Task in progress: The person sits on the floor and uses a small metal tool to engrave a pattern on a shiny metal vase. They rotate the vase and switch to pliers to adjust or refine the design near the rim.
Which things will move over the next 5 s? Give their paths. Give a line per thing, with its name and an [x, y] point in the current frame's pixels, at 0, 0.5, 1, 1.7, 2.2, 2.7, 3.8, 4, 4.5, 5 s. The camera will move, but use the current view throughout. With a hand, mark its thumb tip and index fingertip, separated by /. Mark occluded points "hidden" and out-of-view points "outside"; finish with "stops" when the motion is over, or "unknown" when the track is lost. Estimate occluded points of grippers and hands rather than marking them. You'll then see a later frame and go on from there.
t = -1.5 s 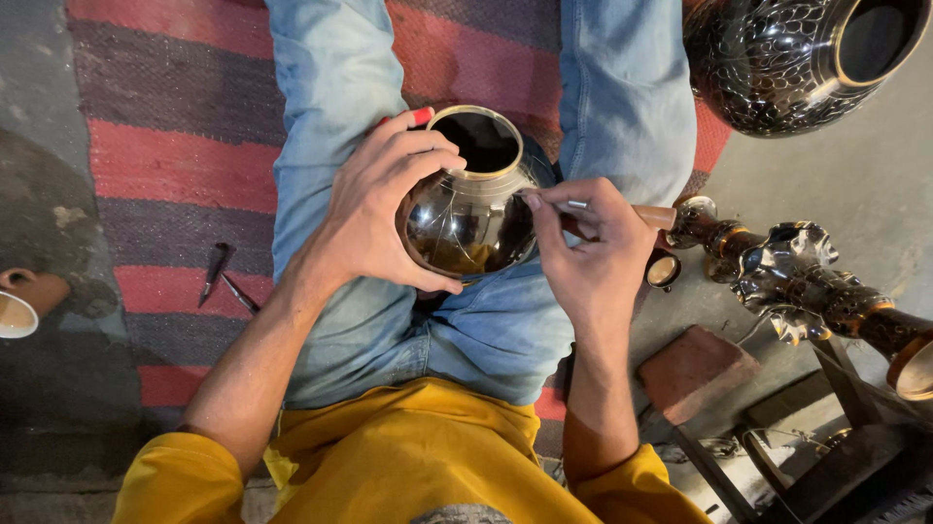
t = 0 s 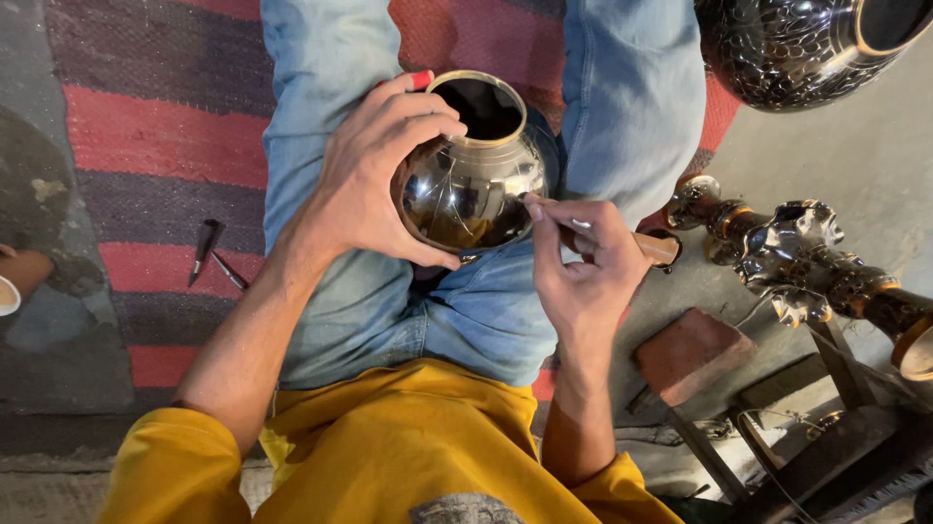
small glossy black vase with brass rim: [472, 169] [470, 170] [471, 174] [472, 177] [481, 170] [467, 178] [450, 166] stops
metal engraving tool with wooden handle: [601, 231] [587, 254] [571, 276] [546, 297] [552, 290] [602, 220] [534, 178] stops
left hand: [452, 251]/[458, 130] [452, 252]/[458, 132] [451, 254]/[455, 133] [450, 254]/[455, 134] [481, 248]/[481, 118] [433, 262]/[471, 128] [442, 258]/[449, 132] stops
right hand: [537, 205]/[548, 208] [531, 219]/[540, 227] [521, 240]/[529, 244] [500, 257]/[511, 262] [506, 253]/[520, 255] [567, 205]/[585, 207] [472, 166]/[484, 164] [471, 165]/[484, 164] [473, 176]/[482, 171] [469, 188]/[478, 179]

